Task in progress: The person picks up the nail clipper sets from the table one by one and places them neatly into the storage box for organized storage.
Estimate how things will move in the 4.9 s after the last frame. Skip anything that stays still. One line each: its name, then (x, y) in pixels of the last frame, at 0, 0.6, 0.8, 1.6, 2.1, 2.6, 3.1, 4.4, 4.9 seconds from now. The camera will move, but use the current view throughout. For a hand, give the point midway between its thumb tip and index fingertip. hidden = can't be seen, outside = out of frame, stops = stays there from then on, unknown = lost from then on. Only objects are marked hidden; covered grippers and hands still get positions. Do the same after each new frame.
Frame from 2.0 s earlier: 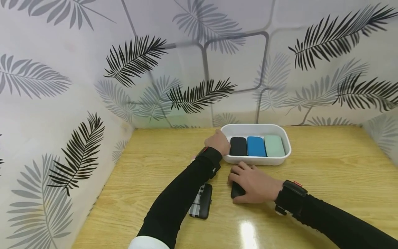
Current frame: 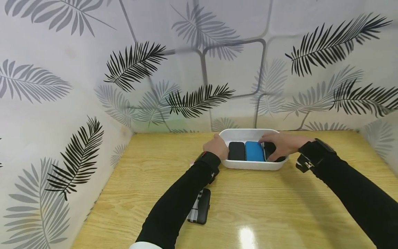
white nail clipper case with colorful cartoon face: hidden hidden hidden (199, 177) (199, 177) (200, 176) (199, 176) (250, 146) (250, 150)
left hand: (220, 141) (220, 141) (220, 141) (216, 143) (209, 163) (206, 174) (204, 174) (250, 145) (246, 150)
right hand: (258, 148) (261, 140) (270, 134) (277, 142) stops

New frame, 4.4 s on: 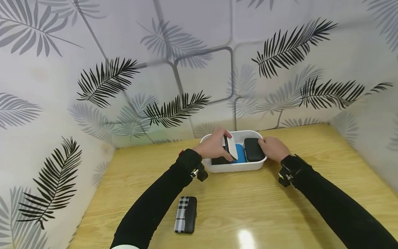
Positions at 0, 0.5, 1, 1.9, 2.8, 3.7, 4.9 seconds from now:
black and white plaid nail clipper case: (185, 214) (185, 214) (185, 214) (185, 214) (186, 214) (193, 196) (217, 149)
left hand: (230, 147) (228, 152) (228, 154) (226, 151) (198, 200) (202, 193) (222, 148)

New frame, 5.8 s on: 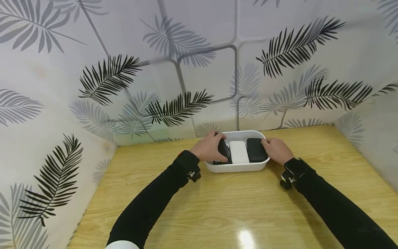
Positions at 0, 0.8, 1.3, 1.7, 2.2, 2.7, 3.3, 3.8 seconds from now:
left hand: (226, 146) (225, 144) (222, 145) (215, 149) (219, 151) (218, 151) (204, 147) unknown

